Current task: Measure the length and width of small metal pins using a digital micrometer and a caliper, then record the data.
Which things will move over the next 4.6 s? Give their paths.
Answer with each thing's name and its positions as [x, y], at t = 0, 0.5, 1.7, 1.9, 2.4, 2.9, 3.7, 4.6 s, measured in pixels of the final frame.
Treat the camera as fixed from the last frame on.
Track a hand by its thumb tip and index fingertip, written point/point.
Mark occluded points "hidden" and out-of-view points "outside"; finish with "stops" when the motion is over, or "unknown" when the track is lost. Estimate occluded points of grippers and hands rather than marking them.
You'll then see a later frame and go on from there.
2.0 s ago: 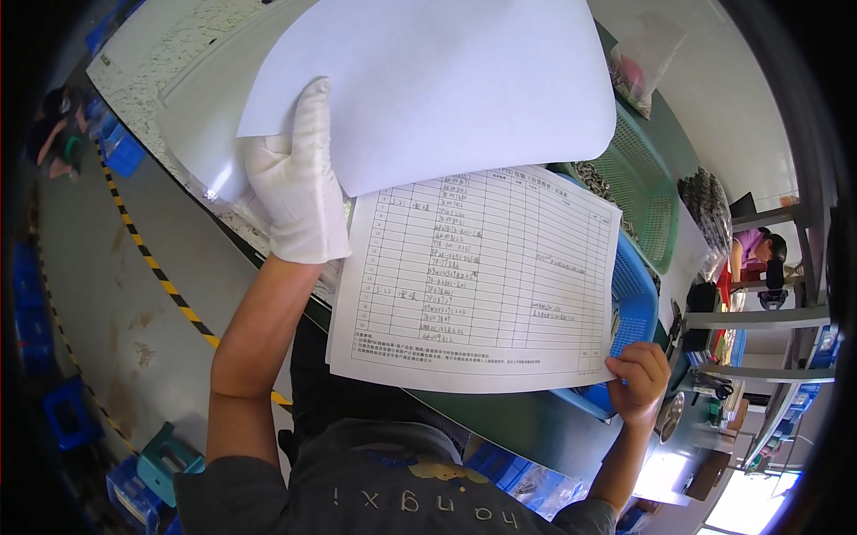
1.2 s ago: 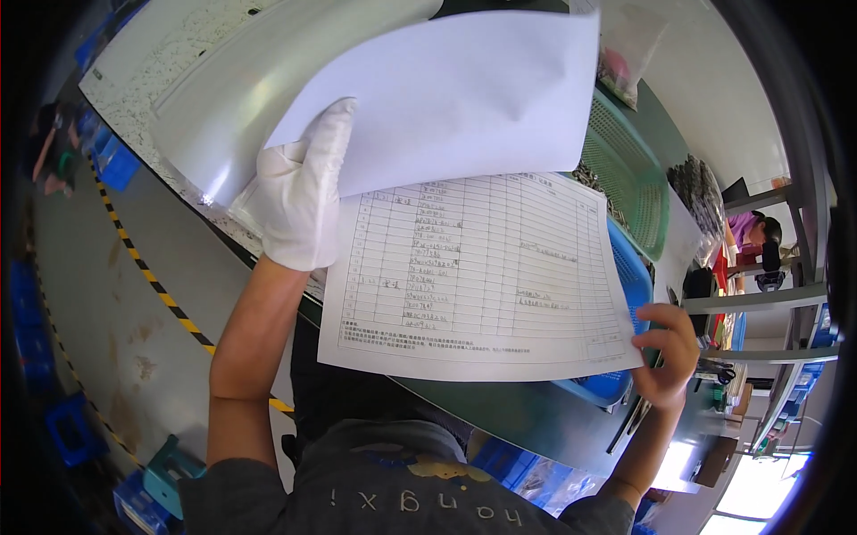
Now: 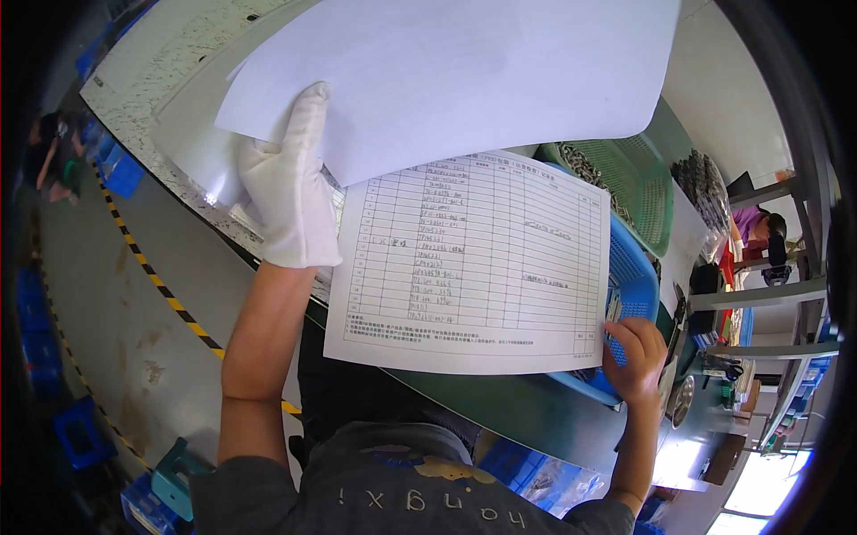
stack of paper record forms: [466, 234] [468, 230] [472, 236] [473, 240] [474, 240] [470, 243] [483, 243] [476, 246]
left hand: [323, 89]/[311, 83] [293, 119]/[278, 110] [302, 120]/[291, 113] [300, 126]/[286, 117] [320, 116]/[301, 101] [331, 113]/[320, 98] [377, 101]/[384, 72] [357, 115]/[361, 110]
right hand: [612, 342]/[614, 330] [612, 355]/[606, 346] [617, 354]/[616, 349] [617, 354]/[618, 353] [618, 353]/[621, 351] [618, 347]/[614, 334] [707, 280]/[719, 277] [627, 364]/[636, 344]

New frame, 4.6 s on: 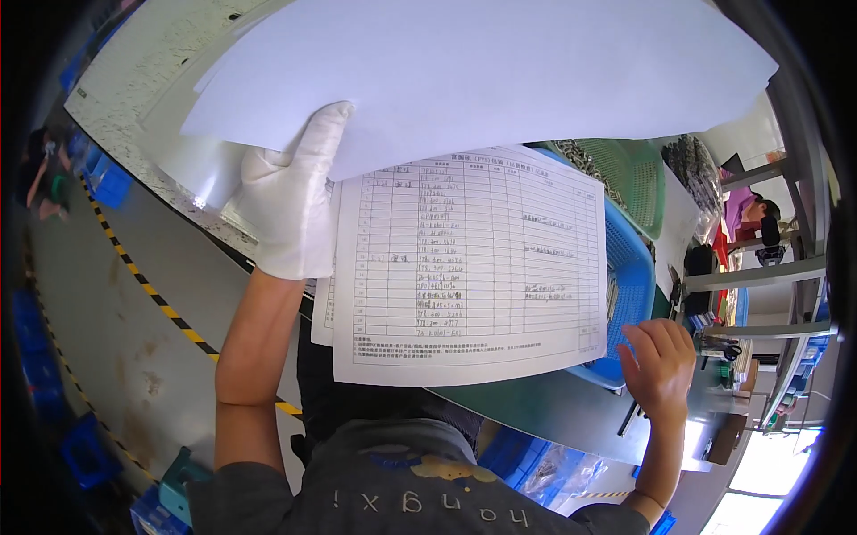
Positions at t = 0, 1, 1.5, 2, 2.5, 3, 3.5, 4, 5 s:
left hand: [341, 108]/[345, 103] [318, 130]/[317, 118] [316, 129]/[315, 116] [316, 125]/[316, 113] [325, 122]/[323, 111] [329, 121]/[324, 108] [314, 149]/[321, 123] [337, 120]/[341, 107] [303, 128]/[314, 113]
right hand: [626, 346]/[635, 326] [615, 345]/[611, 339] [614, 347]/[612, 341] [618, 343]/[616, 338] [608, 355]/[607, 336] [621, 364]/[625, 349] [718, 209]/[707, 193] [681, 267]/[698, 247] [562, 365]/[557, 359]

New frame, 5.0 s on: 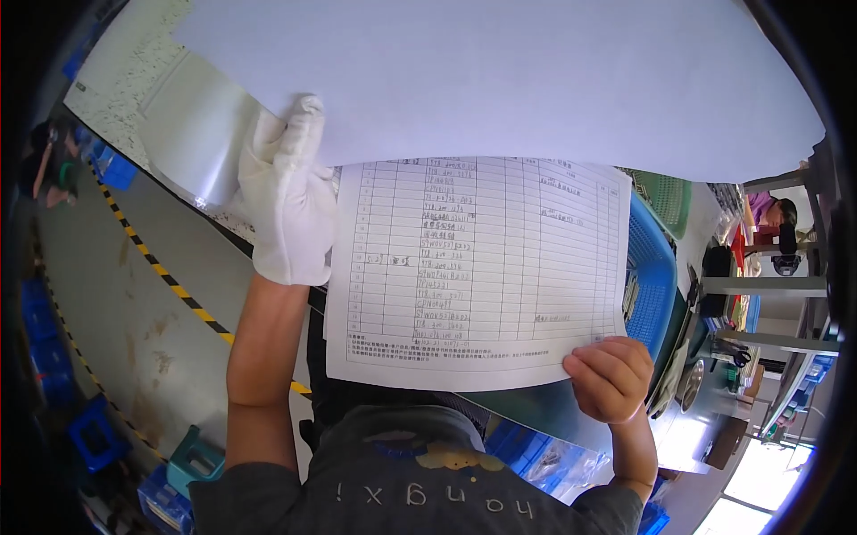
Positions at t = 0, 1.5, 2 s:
stack of paper record forms: [475, 238] [478, 241] [499, 238]
left hand: [309, 110]/[322, 92] [321, 99]/[338, 75] [252, 137]/[336, 74]
right hand: [577, 366]/[573, 360] [623, 352]/[637, 340] [717, 132]/[728, 135]

